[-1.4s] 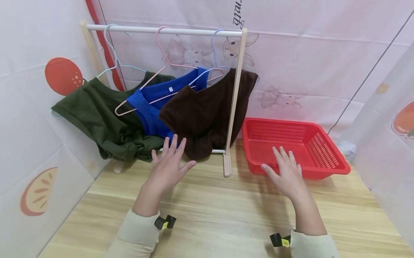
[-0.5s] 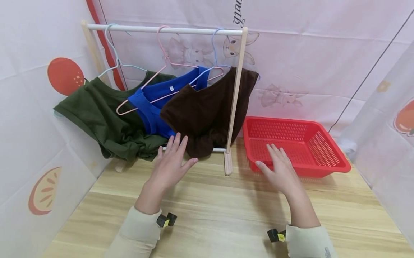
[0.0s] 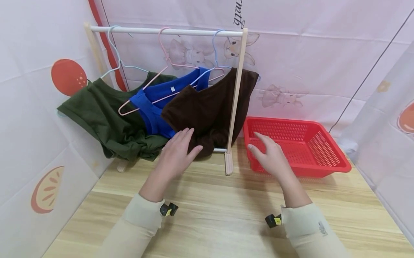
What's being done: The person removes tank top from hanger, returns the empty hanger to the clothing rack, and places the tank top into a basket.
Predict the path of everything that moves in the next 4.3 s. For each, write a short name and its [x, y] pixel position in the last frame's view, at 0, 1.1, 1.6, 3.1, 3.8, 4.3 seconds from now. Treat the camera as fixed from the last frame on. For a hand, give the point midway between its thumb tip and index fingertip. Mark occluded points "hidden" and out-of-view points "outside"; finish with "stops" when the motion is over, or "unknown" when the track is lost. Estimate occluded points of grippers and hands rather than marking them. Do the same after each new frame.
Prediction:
left hand: [195, 138] [196, 98] [198, 84] [212, 69] stops
right hand: [248, 139] [231, 108] stops

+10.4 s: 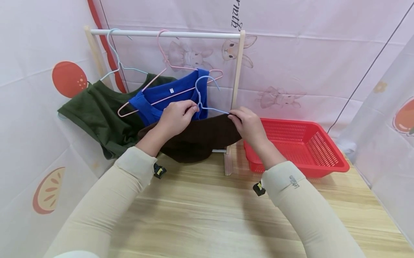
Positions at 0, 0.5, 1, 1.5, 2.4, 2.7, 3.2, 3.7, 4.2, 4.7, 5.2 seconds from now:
brown tank top: [196, 136] [199, 135] [202, 134] [204, 133] [205, 132] [205, 132] [205, 132] [205, 133] [204, 135] [203, 137] [203, 139]
lavender-blue wire hanger: [201, 109] [199, 107] [198, 105] [197, 104] [196, 102] [198, 102] [197, 101] [196, 101] [198, 103] stops
left hand: [196, 109] [194, 108] [193, 105] [192, 104] [192, 102] [194, 102] [194, 101] [193, 101] [195, 103] stops
right hand: [226, 115] [233, 115] [243, 113] [248, 111] [253, 109] [255, 109] [255, 110] [252, 111] [248, 115] [244, 117] [238, 120]

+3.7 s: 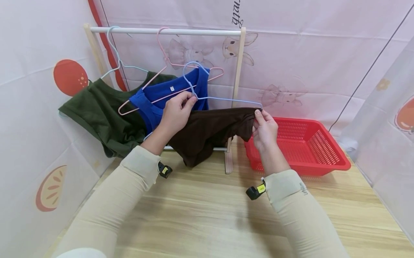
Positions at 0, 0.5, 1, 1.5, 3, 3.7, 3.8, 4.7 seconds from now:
brown tank top: [205, 131] [205, 133] [204, 136] [204, 137] [201, 143] [204, 143] stops
lavender-blue wire hanger: [197, 100] [199, 101] [201, 101] [201, 101] [208, 101] stops
left hand: [193, 99] [195, 101] [197, 101] [198, 101] [203, 100] [206, 101] stops
right hand: [253, 109] [248, 113] [244, 115] [239, 118] [206, 136] [210, 133] [211, 133] [214, 133]

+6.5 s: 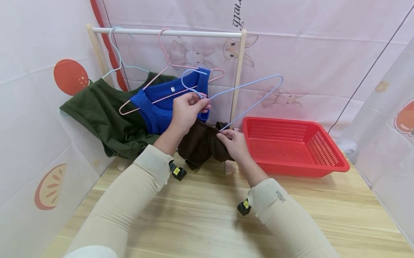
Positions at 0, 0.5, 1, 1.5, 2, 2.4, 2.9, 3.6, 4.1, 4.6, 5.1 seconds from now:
brown tank top: [204, 144] [203, 146] [203, 148] [202, 149] [201, 151] [202, 152] [206, 151] stops
lavender-blue wire hanger: [210, 101] [209, 99] [208, 97] [208, 97] [209, 95] [209, 94] [206, 95] [184, 91] [173, 86] [187, 80] [199, 60]
left hand: [204, 98] [203, 96] [204, 94] [203, 94] [204, 92] [204, 90] [201, 91] [181, 86] [168, 81] [183, 74] [198, 51]
right hand: [215, 134] [213, 136] [211, 139] [207, 143] [203, 146] [203, 148] [211, 146] [215, 145] stops

